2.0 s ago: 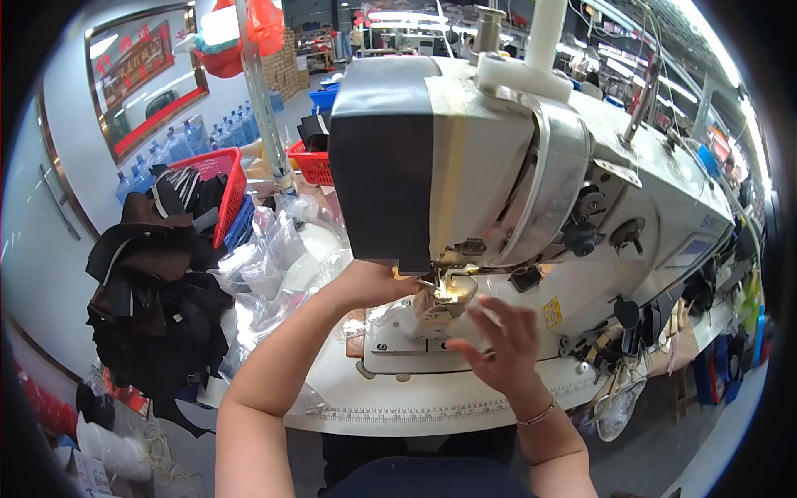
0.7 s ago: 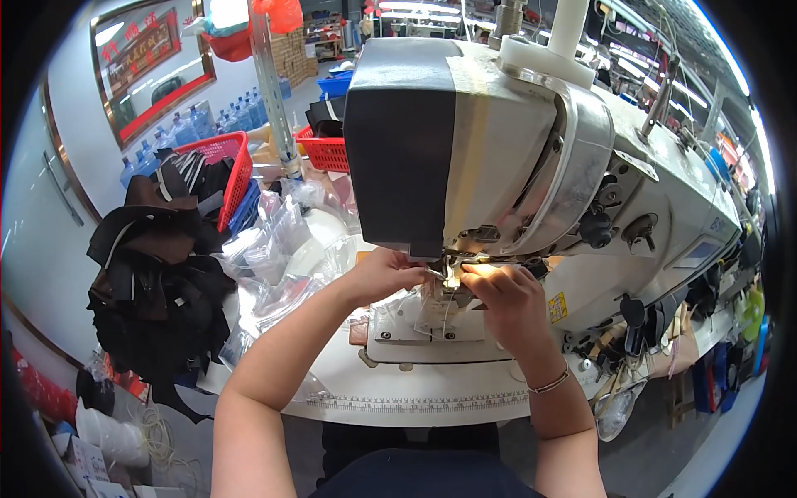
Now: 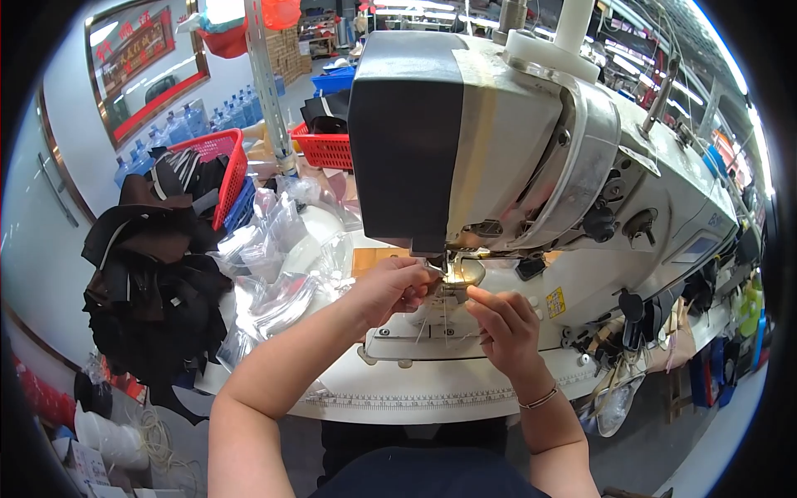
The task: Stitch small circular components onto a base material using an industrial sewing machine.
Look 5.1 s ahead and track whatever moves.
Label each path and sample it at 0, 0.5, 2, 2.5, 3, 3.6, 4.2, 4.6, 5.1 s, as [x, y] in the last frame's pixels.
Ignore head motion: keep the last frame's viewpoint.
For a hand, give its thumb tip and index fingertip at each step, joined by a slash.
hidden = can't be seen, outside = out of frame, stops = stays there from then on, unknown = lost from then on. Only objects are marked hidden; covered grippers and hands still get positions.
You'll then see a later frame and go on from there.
small dark thread snips: [487, 339] hidden hidden [518, 305] [495, 344] [513, 308] [542, 305] [357, 337] [365, 342]
clear plastic piece: [430, 305] [442, 297] [427, 298] [411, 295] [435, 299] [440, 296] [379, 260] [321, 320] [346, 347]
small white disc: hidden hidden hidden hidden hidden hidden hidden [334, 332] [351, 348]
left hand: [429, 273]/[431, 277] [438, 282]/[431, 294] [429, 276]/[425, 278] [425, 252]/[422, 260] [431, 275]/[425, 281] [437, 279]/[430, 289] [368, 246]/[366, 240] [323, 335]/[327, 319] [340, 349]/[344, 333]
right hand: [482, 316]/[476, 304] [508, 281]/[495, 272] [506, 288]/[492, 277] [501, 280]/[510, 276] [489, 308]/[482, 317] [499, 276]/[499, 282] [526, 321]/[533, 287] [366, 352]/[366, 328] [371, 357]/[371, 338]

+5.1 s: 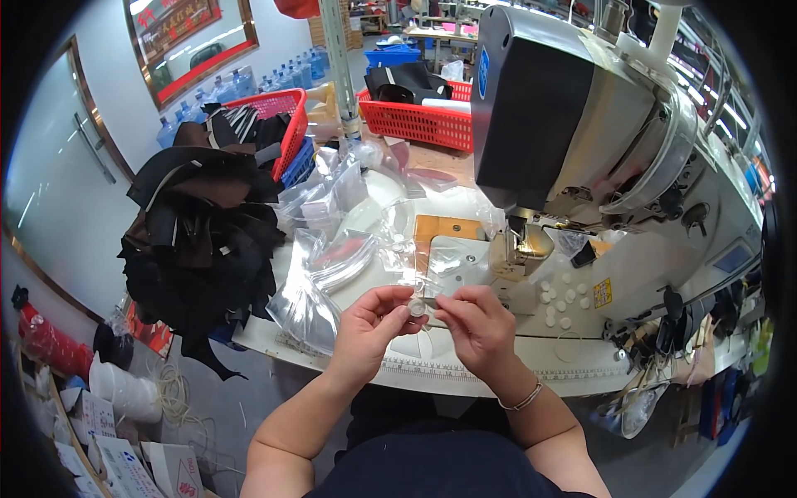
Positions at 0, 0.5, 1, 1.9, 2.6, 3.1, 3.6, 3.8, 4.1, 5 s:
small dark thread snips: [433, 303] [585, 354] [451, 333] [453, 337] [537, 338] [567, 341] [564, 352] [564, 347] [534, 340] [554, 308]
clear plastic piece: [415, 305] [420, 323] [426, 335] [432, 343] [409, 215] [409, 235] [409, 235] hidden hidden hidden
small white disc: [417, 308] [428, 320] [439, 333] [441, 337] hidden hidden hidden hidden hidden hidden
clear plastic piece: hidden hidden hidden hidden hidden hidden [314, 265] [320, 294] [368, 433] [437, 363]
left hand: [406, 308]/[411, 292] [421, 328]/[432, 324] [423, 347]/[432, 353] [426, 354]/[433, 360] [404, 240]/[388, 220] [313, 274]/[292, 255] [314, 277]/[297, 251] [308, 291]/[312, 288] [357, 422]/[358, 423] [444, 362]/[438, 334]
right hand: [437, 319]/[441, 298] [579, 372]/[596, 334] [461, 351]/[468, 331] [463, 347]/[466, 336] [535, 339]/[536, 332] [553, 336]/[560, 326] [551, 340]/[553, 336] [556, 336]/[559, 334] [538, 333]/[534, 329] [553, 310]/[555, 310]

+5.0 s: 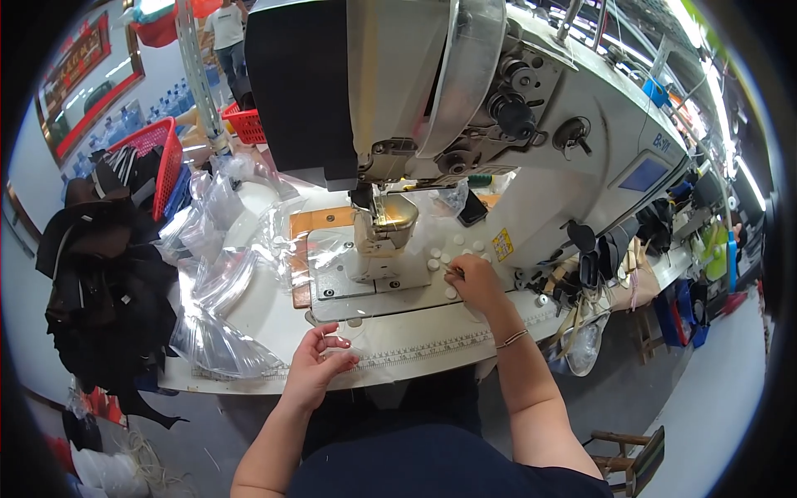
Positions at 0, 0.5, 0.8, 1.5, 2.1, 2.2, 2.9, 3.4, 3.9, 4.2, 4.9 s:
small dark thread snips: [455, 273] [454, 281] [484, 253] [382, 332] [386, 336] [388, 335] [391, 335] [391, 335] [388, 335] [387, 335] [421, 301]
clear plastic piece: [342, 359] [348, 350] [345, 353] [346, 352] [351, 357] [352, 356] [354, 357] [354, 358] [354, 359] [355, 359] [380, 327]
small white disc: hidden hidden [466, 252] [347, 348] [350, 348] [351, 347] [352, 349] [351, 346] [351, 349] [350, 350] [351, 305]
left hand: [347, 355]/[336, 328] [352, 353]/[343, 326] [342, 354]/[338, 327] [339, 359]/[335, 348] [345, 351]/[341, 346] [345, 352]/[341, 347] [346, 353]/[340, 352] [343, 352]/[336, 347] [344, 351]/[337, 348] [344, 350]/[336, 345] [361, 312]/[359, 310]
right hand: [454, 275]/[456, 274] [458, 285]/[461, 275] [471, 254]/[470, 248] [357, 348]/[357, 345] [361, 347]/[356, 343] [362, 347]/[356, 341] [367, 351]/[358, 340] [362, 351]/[356, 335] [362, 354]/[354, 334] [358, 354]/[357, 336] [406, 286]/[406, 272]

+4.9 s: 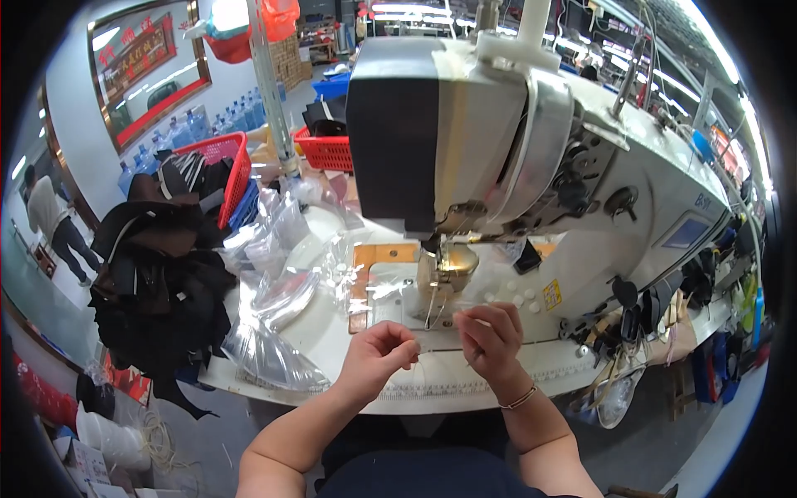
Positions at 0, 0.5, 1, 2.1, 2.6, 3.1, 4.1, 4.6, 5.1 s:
small dark thread snips: [471, 341] [472, 325] [484, 283] hidden [504, 291] [513, 261] [487, 296] [473, 315] [449, 309]
clear plastic piece: [430, 361] [414, 301] [434, 283] [428, 287] [435, 289] [432, 290] [412, 278] [411, 286] [411, 288]
small white disc: [405, 337] [412, 301] hidden hidden hidden hidden hidden hidden hidden
left hand: [414, 345]/[412, 343] [402, 301]/[402, 302] [427, 261]/[426, 259] [418, 250]/[425, 263] [425, 262]/[427, 269] [423, 261]/[427, 267] [438, 301]/[431, 319] [431, 265]/[435, 250] [429, 251]/[439, 242]
right hand: [459, 326]/[461, 314] [470, 296]/[466, 287] [485, 277]/[486, 262] [493, 259]/[483, 254] [480, 287]/[482, 293] [487, 266]/[495, 274] [507, 206]/[507, 202] [473, 291]/[470, 277] [459, 293]/[450, 275]

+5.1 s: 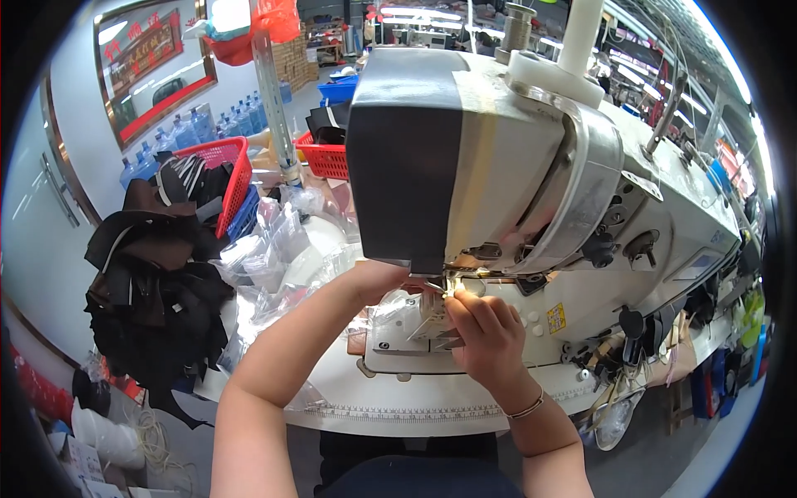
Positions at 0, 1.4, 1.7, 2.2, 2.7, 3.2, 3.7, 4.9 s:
small dark thread snips: [452, 339] [511, 316] [513, 305] [455, 357] [479, 342] [491, 305] [488, 288] hidden
clear plastic piece: [413, 314] [438, 317] [437, 309] [405, 311] [427, 315] [436, 316] stops
left hand: [434, 276]/[444, 265] [433, 292]/[431, 296] [427, 297]/[418, 314] [435, 290]/[442, 272] [427, 288]/[431, 293] [424, 287]/[424, 296] [431, 291]/[427, 289] [439, 294]/[427, 298]
right hand: [463, 322]/[455, 304] [494, 299]/[495, 318] [500, 276]/[500, 285] [449, 334]/[455, 315] [482, 320]/[473, 305] [494, 296]/[474, 282] [480, 281]/[476, 270] [469, 264]/[470, 252]

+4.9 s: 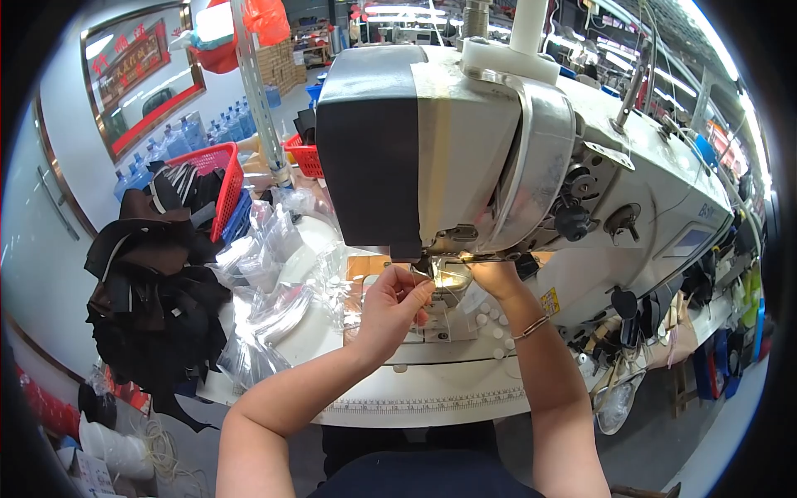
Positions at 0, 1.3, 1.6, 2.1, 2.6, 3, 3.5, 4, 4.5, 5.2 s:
small dark thread snips: hidden [384, 396] [399, 372] [384, 402] [359, 378] [379, 369] [413, 375] [449, 384] [440, 372] hidden
clear plastic piece: [433, 305] [367, 403] [367, 391] [331, 382] [340, 392] [336, 383] [324, 304] [340, 268] [329, 285] [329, 285]
small white disc: hidden [378, 401] [362, 387] [338, 365] [350, 379] [348, 375] hidden hidden hidden hidden
left hand: [430, 282]/[419, 288] [368, 405]/[374, 410] [360, 392]/[367, 391] [334, 372]/[346, 358] [345, 383]/[354, 377] [346, 378]/[353, 375] [327, 307]/[327, 303] [353, 279]/[335, 262] [311, 279]/[303, 273] [358, 278]/[315, 272]
right hand: [460, 254]/[461, 241] [394, 406]/[394, 390] [414, 380]/[412, 369] [387, 413]/[386, 397] [370, 387]/[365, 370] [383, 378]/[386, 361] [397, 382]/[400, 367] [436, 387]/[437, 379] [428, 374]/[428, 368] [428, 378]/[433, 361]

